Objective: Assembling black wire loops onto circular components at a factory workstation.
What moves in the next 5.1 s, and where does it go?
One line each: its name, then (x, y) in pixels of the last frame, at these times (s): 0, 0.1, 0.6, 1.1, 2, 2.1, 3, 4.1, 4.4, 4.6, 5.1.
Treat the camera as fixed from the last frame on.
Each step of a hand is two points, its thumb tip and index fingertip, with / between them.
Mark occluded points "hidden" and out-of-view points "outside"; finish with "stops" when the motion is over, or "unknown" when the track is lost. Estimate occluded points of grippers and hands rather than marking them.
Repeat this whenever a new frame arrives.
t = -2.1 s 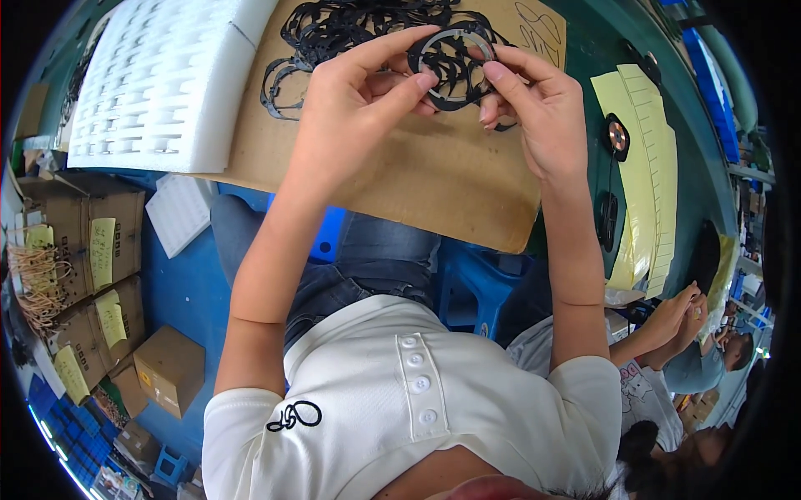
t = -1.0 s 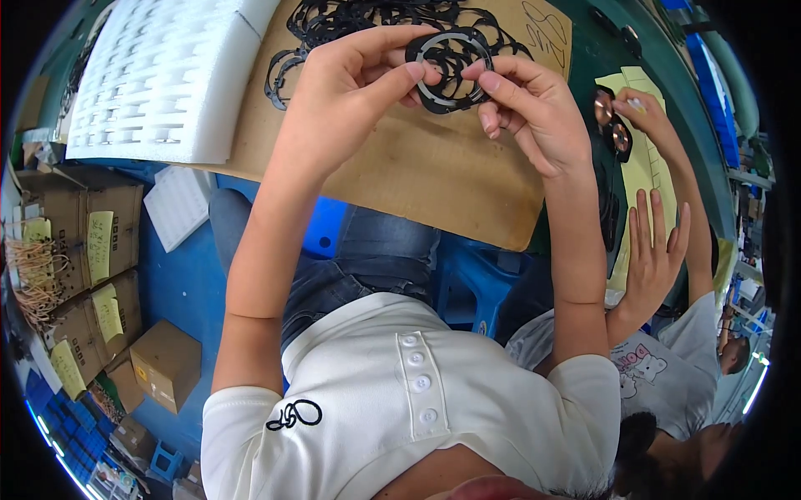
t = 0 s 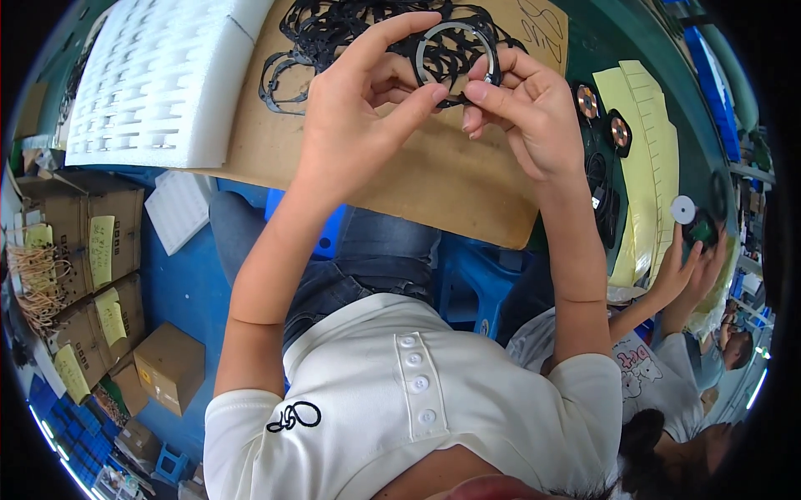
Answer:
grey metal ring: (456, 60) (456, 61) (454, 60) (453, 65) (572, 89) (590, 97) (578, 103) hidden hidden hidden hidden
black rubber loop: (456, 62) (456, 63) (454, 61) (453, 67) (572, 90) (590, 98) (578, 105) hidden hidden hidden hidden
round copper coil unit with cable: (586, 101) (586, 101) (586, 101) (586, 101) (586, 101) (586, 101) (576, 102) hidden hidden hidden outside
black rubber loop: hidden hidden hidden hidden hidden hidden hidden hidden hidden (506, 111) (520, 95)
left hand: (437, 86)/(433, 37) (444, 95)/(438, 21) (449, 96)/(440, 18) (438, 100)/(438, 34) (563, 113)/(565, 61) (581, 114)/(584, 71) (571, 112)/(559, 95) (92, 118)/(87, 93) (115, 186)/(111, 164) (145, 160)/(145, 145) (163, 131)/(164, 125)
right hand: (473, 87)/(468, 70) (475, 88)/(473, 76) (469, 87)/(473, 78) (502, 63)/(481, 73) (597, 96)/(589, 96) (610, 97)/(604, 97) (589, 106)/(589, 106) (577, 1)/outside outside outside (541, 127)/(538, 124)

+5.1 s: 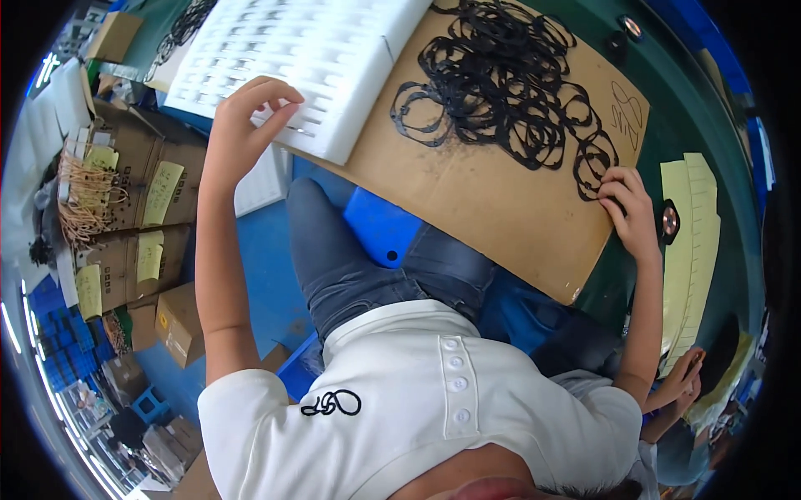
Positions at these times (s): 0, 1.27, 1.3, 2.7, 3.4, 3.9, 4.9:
grey metal ring: hidden (491, 125) (493, 123) (532, 180) (530, 178) (526, 166) (537, 163)
black rubber loop: (596, 169) (575, 147) (576, 148) (531, 178) (528, 176) (525, 163) (536, 162)
left hand: (289, 113)/(293, 109) (465, 127)/(473, 109) (475, 124)/(484, 105) (510, 162)/(522, 153) (514, 169)/(525, 152) (507, 152)/(518, 141) (516, 153)/(524, 141)
right hand: (607, 202)/(605, 198) (602, 154)/(599, 139) (603, 155)/(599, 140) (549, 158)/(542, 152) (547, 159)/(542, 146) (554, 163)/(548, 152) (566, 158)/(561, 134)

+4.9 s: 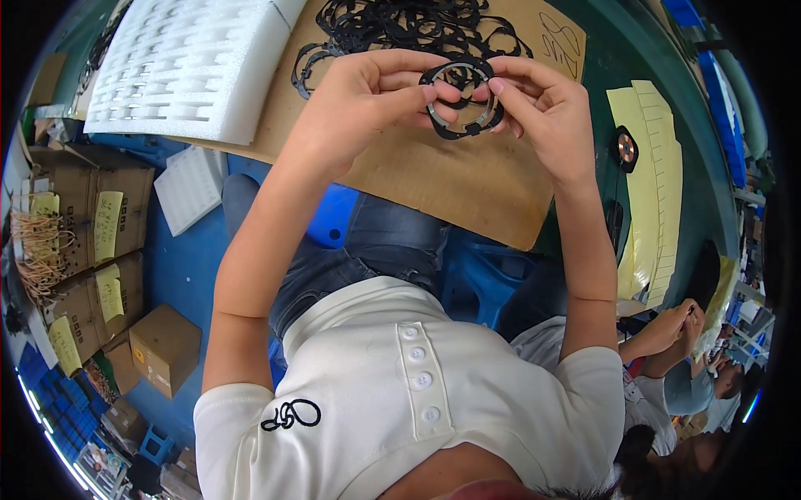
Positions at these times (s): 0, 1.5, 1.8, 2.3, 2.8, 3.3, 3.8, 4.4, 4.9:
grey metal ring: (462, 97) (454, 83) (463, 79) (461, 72) (468, 76) (464, 78) (471, 82) (607, 126) (588, 129)
black rubber loop: (462, 99) (453, 84) (462, 80) (461, 72) (468, 77) (464, 79) (471, 83) (606, 127) (588, 131)
left hand: (433, 88)/(442, 76) (421, 75)/(429, 75) (431, 88)/(424, 54) (450, 108)/(438, 35) (463, 114)/(459, 39) (445, 112)/(442, 44) (456, 107)/(456, 38) (574, 100)/(587, 82) (574, 130)/(579, 111)
right hand: (495, 87)/(486, 64) (494, 83)/(481, 79) (498, 91)/(494, 87) (492, 93)/(496, 82) (483, 110)/(497, 98) (486, 99)/(496, 101) (514, 77)/(507, 76) (622, 135)/(619, 135) (604, 137)/(599, 139)

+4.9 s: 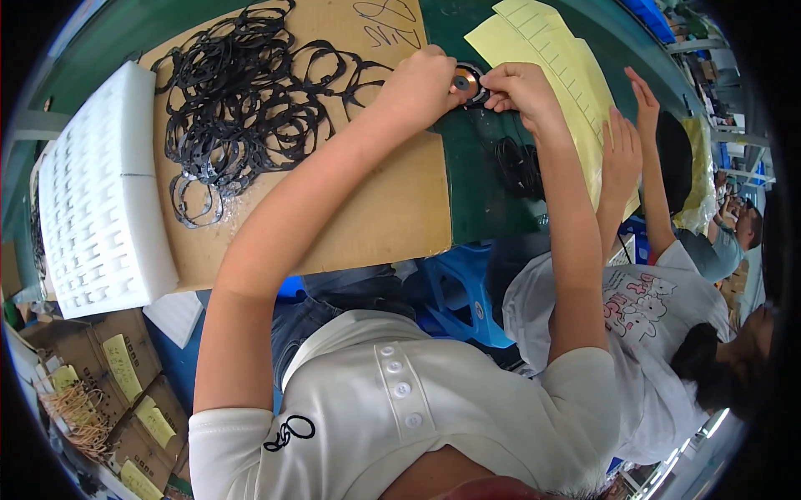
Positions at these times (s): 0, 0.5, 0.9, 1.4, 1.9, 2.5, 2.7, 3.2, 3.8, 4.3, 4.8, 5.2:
round copper coil unit with cable: (462, 84) (457, 88) (455, 85) (452, 84) (454, 83) (443, 54) outside outside outside hidden hidden hidden
grey metal ring: hidden hidden hidden hidden hidden hidden hidden hidden hidden (91, 315) (219, 243) (239, 222)
black rubber loop: hidden hidden hidden hidden hidden hidden hidden hidden hidden hidden (289, 129) (323, 118)
left hand: (451, 95)/(447, 72) (450, 105)/(443, 76) (452, 102)/(443, 74) (449, 94)/(443, 62) (446, 104)/(445, 68) (408, 99)/(397, 42) (152, 207)/(119, 176) (93, 315)/(94, 308) (102, 307)/(100, 301) (83, 323)/(80, 322) (203, 261)/(201, 248) (234, 237)/(234, 220)
right hand: (487, 82)/(483, 87) (477, 86)/(479, 94) (471, 93)/(480, 77) (466, 105)/(458, 68) (468, 98)/(456, 60) (456, 73)/(443, 34) outside outside outside (293, 66)/(267, 61) (261, 129)/(255, 122) (307, 87)/(298, 83)

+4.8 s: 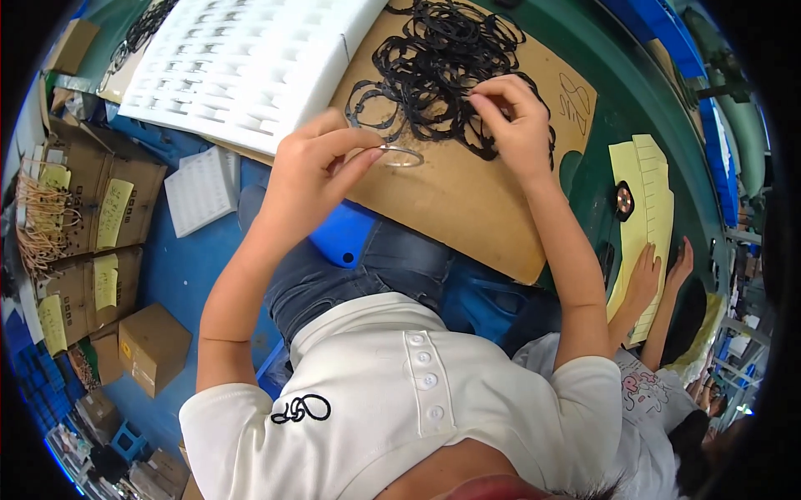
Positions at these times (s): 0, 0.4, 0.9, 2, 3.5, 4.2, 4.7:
grey metal ring: (394, 156) (434, 154) (455, 139) (468, 169) (465, 159) (467, 140) (473, 135)
black rubber loop: (491, 122) (523, 134) (535, 143) (469, 171) (463, 160) (465, 140) (472, 135)
left hand: (365, 159)/(371, 148) (423, 161)/(430, 149) (428, 133)/(436, 120) (451, 151)/(467, 144) (442, 147)/(455, 123) (448, 165)/(451, 110) (456, 163)/(455, 102)
right hand: (471, 105)/(468, 98) (530, 108)/(522, 100) (538, 123)/(539, 108) (484, 149)/(481, 149) (489, 142)/(484, 139) (488, 152)/(488, 151) (492, 153)/(493, 134)

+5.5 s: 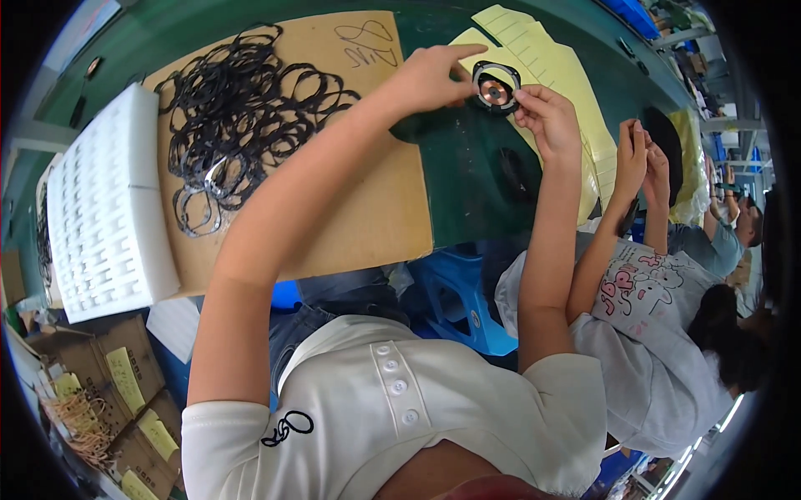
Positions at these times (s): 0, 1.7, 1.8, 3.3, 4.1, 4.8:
grey metal ring: (497, 87) (490, 102) (490, 101) (474, 106) stops
black rubber loop: (497, 87) (491, 104) (491, 103) (474, 106) stops
round copper coil unit with cable: (494, 92) (488, 101) (488, 100) (473, 107) stops
left hand: (464, 88)/(477, 56) (479, 115)/(479, 91) (479, 116)/(479, 92) (469, 113)/(460, 98) (465, 117)/(473, 90) (471, 122)/(470, 92)
right hand: (515, 95)/(511, 93) (505, 111)/(505, 117) (505, 112)/(505, 117) (486, 119)/(483, 95) (486, 131)/(494, 109) (484, 137)/(487, 120)

